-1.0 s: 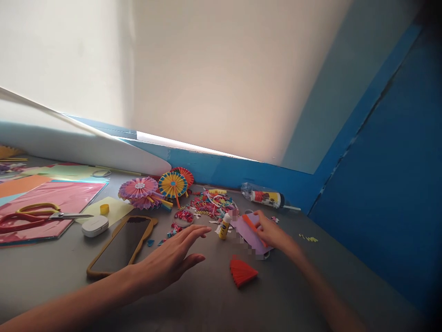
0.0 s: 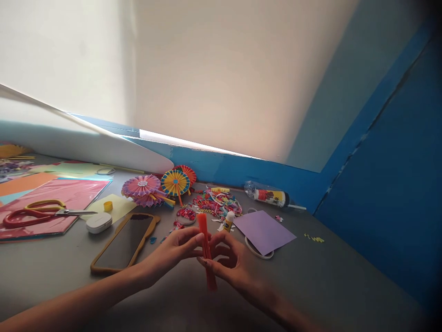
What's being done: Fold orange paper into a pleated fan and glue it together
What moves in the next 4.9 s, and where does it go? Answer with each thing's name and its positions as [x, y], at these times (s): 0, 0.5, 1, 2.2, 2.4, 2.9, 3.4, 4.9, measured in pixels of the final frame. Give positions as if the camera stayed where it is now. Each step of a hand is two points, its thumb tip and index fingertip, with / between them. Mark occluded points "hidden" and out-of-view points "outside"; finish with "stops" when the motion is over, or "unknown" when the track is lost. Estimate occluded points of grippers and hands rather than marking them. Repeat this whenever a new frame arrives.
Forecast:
orange pleated paper: [207, 251] [203, 259] [207, 246] [200, 251] [197, 239] [209, 247] [211, 251] [209, 262]
left hand: [205, 235]/[215, 238] [207, 244]/[220, 246] [208, 243]/[215, 252] [207, 254]/[212, 247] [200, 246]/[204, 218] [206, 253]/[215, 248] [210, 258]/[216, 263] [216, 272]/[215, 280]
right hand: [204, 262]/[210, 250] [212, 242]/[211, 237] [213, 242]/[208, 245] [219, 251]/[201, 240] [211, 257]/[206, 232] [217, 244]/[215, 247] [213, 245]/[218, 253] [210, 258]/[217, 278]

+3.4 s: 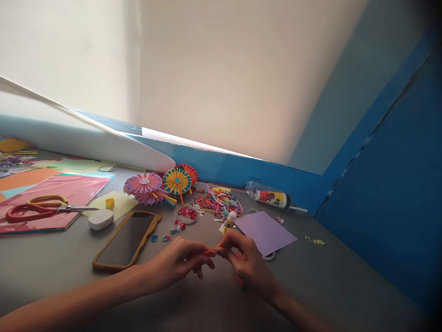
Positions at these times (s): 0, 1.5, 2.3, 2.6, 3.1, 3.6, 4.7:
orange pleated paper: [213, 251] [211, 261] [207, 264] [211, 258] [215, 254] [215, 246] [208, 258]
left hand: [213, 257]/[218, 263] [219, 272]/[217, 280] [216, 268]/[211, 283] [214, 266]/[212, 281] [212, 261]/[211, 274] [214, 251]/[224, 255] [212, 250]/[207, 258]
right hand: [216, 244]/[220, 253] [212, 257]/[219, 278] [211, 264]/[216, 282] [213, 255]/[221, 272] [217, 238]/[228, 260] [221, 236]/[213, 237] [213, 247]/[213, 245]

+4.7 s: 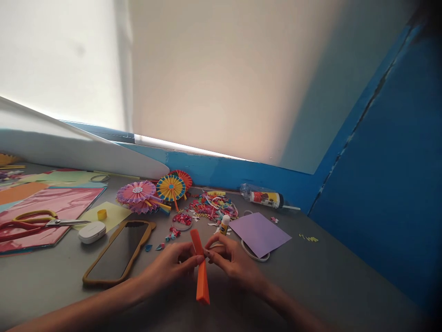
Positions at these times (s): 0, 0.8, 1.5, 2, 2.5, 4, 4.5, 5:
orange pleated paper: [202, 264] [196, 275] [197, 293] [197, 298] [197, 297] [198, 292] [197, 295] [199, 288]
yellow glue stick: [224, 226] [223, 225] [214, 253] [204, 257] [202, 258] [197, 255] [193, 270] [204, 259]
left hand: [205, 256]/[201, 264] [196, 270]/[197, 255] [206, 313]/[213, 250] [205, 313]/[196, 234] [206, 314]/[194, 231] [206, 311]/[194, 232] stops
right hand: [206, 252]/[206, 250] [233, 230]/[217, 217] [205, 253]/[210, 264] [199, 260]/[207, 269] [198, 262]/[209, 270] [197, 257]/[206, 265] [195, 266]/[202, 277] [205, 249]/[211, 258]

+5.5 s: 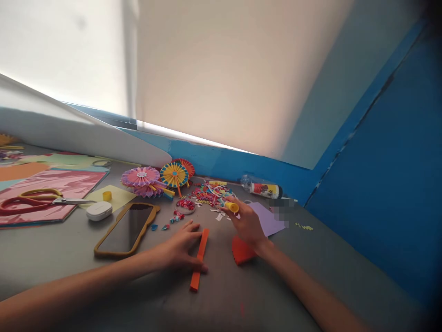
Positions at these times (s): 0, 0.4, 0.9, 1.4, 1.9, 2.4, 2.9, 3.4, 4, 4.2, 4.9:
orange pleated paper: [200, 258] [208, 254] [211, 217] [219, 225] [201, 238] [205, 232] [211, 229] [212, 232] [212, 238] [213, 237] [214, 233]
left hand: [208, 274]/[206, 235] [200, 257]/[197, 249] [203, 224]/[202, 233] [210, 233]/[214, 242] [214, 246]/[214, 249] [204, 241]/[214, 218] [206, 233]/[215, 235] [214, 234]/[224, 235] [217, 241]/[221, 253] stops
right hand: [229, 208]/[226, 206] [224, 216]/[219, 199] [226, 217]/[224, 217] [214, 232]/[213, 233] [215, 236]/[211, 244] [216, 232]/[215, 231] [216, 227]/[215, 230] [218, 222]/[218, 232] [214, 228]/[222, 244] [215, 225]/[226, 241] [220, 219]/[228, 237]

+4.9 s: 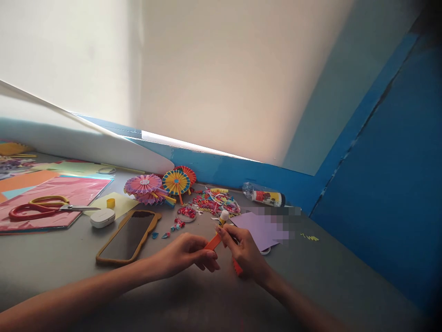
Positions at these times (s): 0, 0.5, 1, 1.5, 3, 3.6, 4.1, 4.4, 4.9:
orange pleated paper: [213, 243] [211, 260] [210, 261] [207, 262] [200, 271] [203, 266] [203, 266] [203, 266] [204, 259]
yellow glue stick: [223, 220] [221, 226] [228, 220] [214, 237] [203, 244] [210, 240] [206, 241] [213, 235] [215, 238]
left hand: [217, 251]/[219, 264] [212, 268]/[209, 247] [209, 266]/[205, 264] [209, 271]/[204, 270] [192, 282]/[188, 261] [190, 284]/[186, 259] [192, 284]/[187, 260] [191, 285]/[185, 259] [207, 263]/[202, 246]
right hand: [219, 228]/[227, 246] [230, 231]/[219, 220] [221, 222]/[219, 212] [210, 239]/[215, 247] [200, 251]/[201, 255] [203, 246]/[208, 253] [202, 247]/[205, 253] [208, 239]/[213, 245] [210, 241]/[215, 248]

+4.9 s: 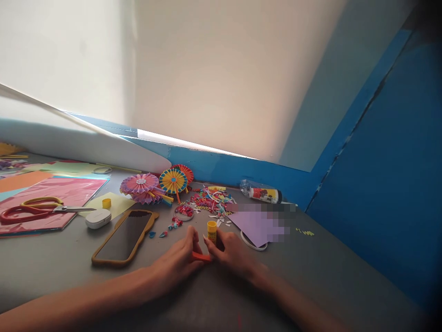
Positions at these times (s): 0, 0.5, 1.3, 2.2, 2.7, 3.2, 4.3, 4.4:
orange pleated paper: [243, 258] [243, 258] [243, 258] [243, 258] [214, 244] [207, 251] [203, 259] [202, 259]
orange pleated paper: [202, 256] [201, 258] [206, 238] [202, 249] [201, 256] [200, 257] [200, 261] [199, 261]
yellow glue stick: [212, 235] [213, 239] [224, 218] stops
left hand: [205, 261]/[200, 244] [205, 261]/[196, 249] [208, 243]/[203, 226] [197, 252]/[205, 237] [207, 262]/[205, 251] [201, 261]/[202, 253] [201, 264]/[196, 260] [201, 262]/[197, 256]
right hand: [207, 239]/[213, 246] [206, 246]/[211, 251] [220, 224]/[213, 220] [246, 277]/[253, 254] [217, 241]/[216, 249] [205, 248]/[208, 254] [203, 267]/[209, 262] [204, 266]/[208, 261]

